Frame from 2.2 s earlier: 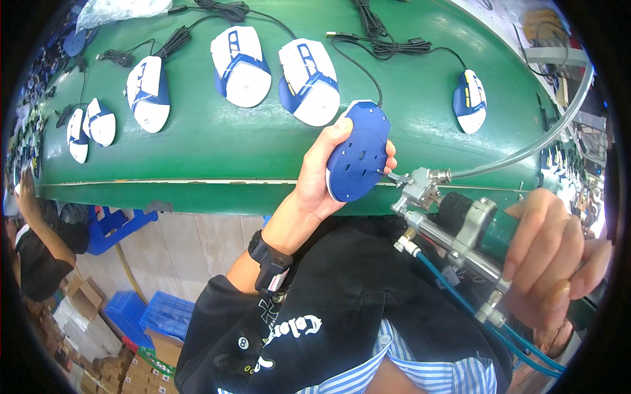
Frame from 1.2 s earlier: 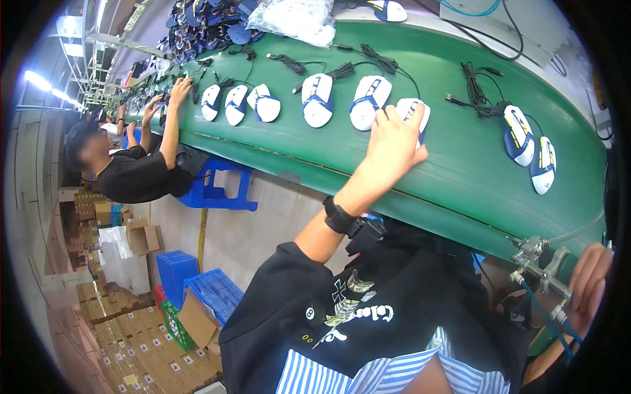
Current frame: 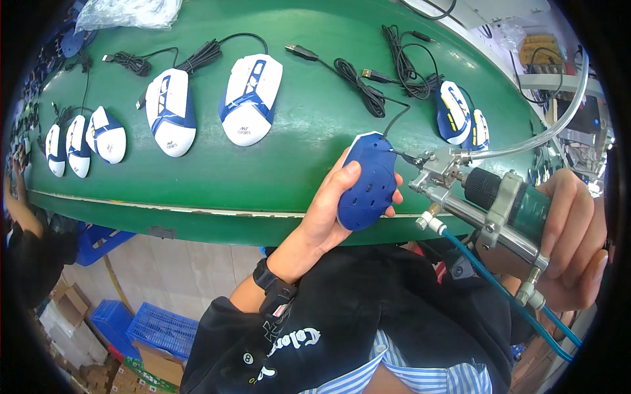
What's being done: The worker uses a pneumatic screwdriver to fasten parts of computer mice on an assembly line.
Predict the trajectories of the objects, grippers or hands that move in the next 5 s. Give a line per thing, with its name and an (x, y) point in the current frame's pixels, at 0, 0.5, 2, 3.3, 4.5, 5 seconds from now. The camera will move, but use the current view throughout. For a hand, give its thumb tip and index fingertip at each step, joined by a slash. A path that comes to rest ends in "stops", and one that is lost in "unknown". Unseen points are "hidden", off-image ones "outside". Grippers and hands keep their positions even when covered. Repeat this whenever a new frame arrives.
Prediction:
pneumatic screwdriver: (508, 202) (539, 244) (470, 258) (461, 269) (439, 274) (417, 284)
white and blue wired mouse: (368, 181) (373, 179) hidden (327, 181) (305, 179) (298, 179)

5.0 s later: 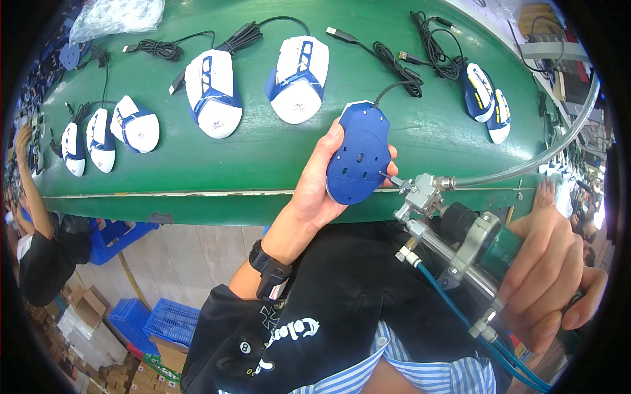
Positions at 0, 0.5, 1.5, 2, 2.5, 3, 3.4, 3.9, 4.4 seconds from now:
pneumatic screwdriver: (480, 241) (479, 261) (441, 286) (413, 281) (510, 297) (486, 294) (482, 307) (533, 319) (526, 318)
white and blue wired mouse: (358, 153) (353, 161) (348, 150) (341, 151) (350, 143) (370, 167) (374, 165) (434, 75) (442, 79)
left hand: (325, 121)/(377, 129) (332, 129)/(365, 123) (324, 118)/(358, 118) (316, 119)/(355, 119) (316, 114)/(371, 117) (333, 127)/(392, 132) (344, 127)/(393, 132) (451, 103)/(408, 48) (309, 97)/(293, 45)
right hand: (524, 349)/(554, 326) (521, 361)/(538, 366) (475, 393)/(523, 382) outside/(493, 380) (525, 355)/(531, 367) (510, 363)/(524, 368) (500, 385)/(513, 388) unknown

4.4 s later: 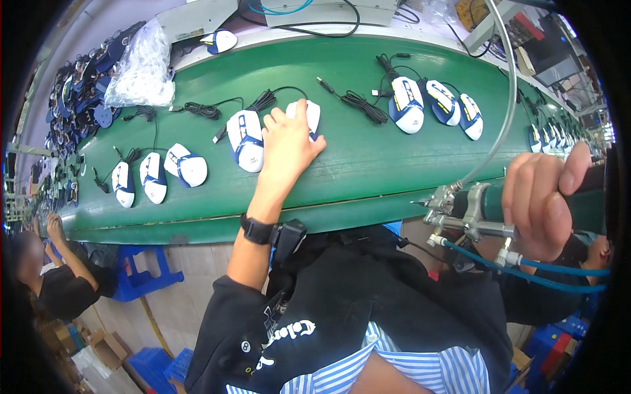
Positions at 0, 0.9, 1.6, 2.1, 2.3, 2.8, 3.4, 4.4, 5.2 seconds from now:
pneumatic screwdriver: (483, 204) (360, 100) (407, 104) (324, 113) (308, 116) (391, 187) (271, 166) (290, 190) (285, 227)
white and blue wired mouse: (305, 120) (300, 166) (299, 170) (295, 172) (292, 173) (298, 170) (295, 173) (285, 176) (282, 175)
left hand: (315, 138)/(298, 101) (286, 147)/(322, 145) (287, 149)/(322, 149) (284, 152)/(313, 146) (280, 151)/(308, 146) (278, 146)/(311, 144) (277, 148)/(301, 144) (262, 153)/(299, 152) (257, 155)/(293, 155)
right hand: (555, 206)/(566, 177) (433, 19)/(466, 83) unknown

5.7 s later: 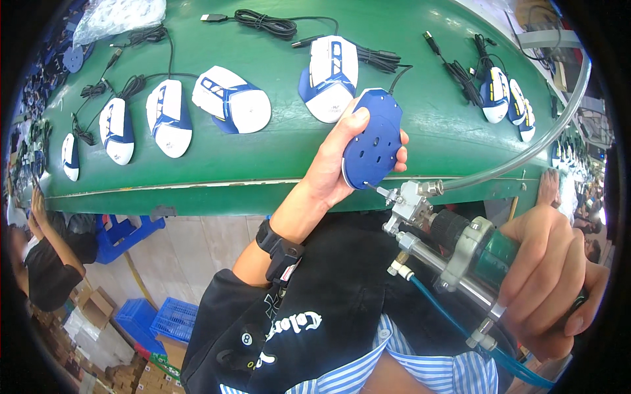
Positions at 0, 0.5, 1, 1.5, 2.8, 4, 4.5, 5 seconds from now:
pneumatic screwdriver: (476, 246) (458, 225) (549, 283) (550, 277) (475, 102) (489, 247) (386, 210) (480, 258)
white and blue wired mouse: (367, 136) (359, 135) (423, 73) (442, 66) stops
white and blue wired mouse: (329, 79) (329, 79) (329, 79) (329, 87) (303, 147) (287, 150) (278, 153) (266, 154)
right hand: (538, 347)/(561, 321) (544, 313)/(558, 283) unknown

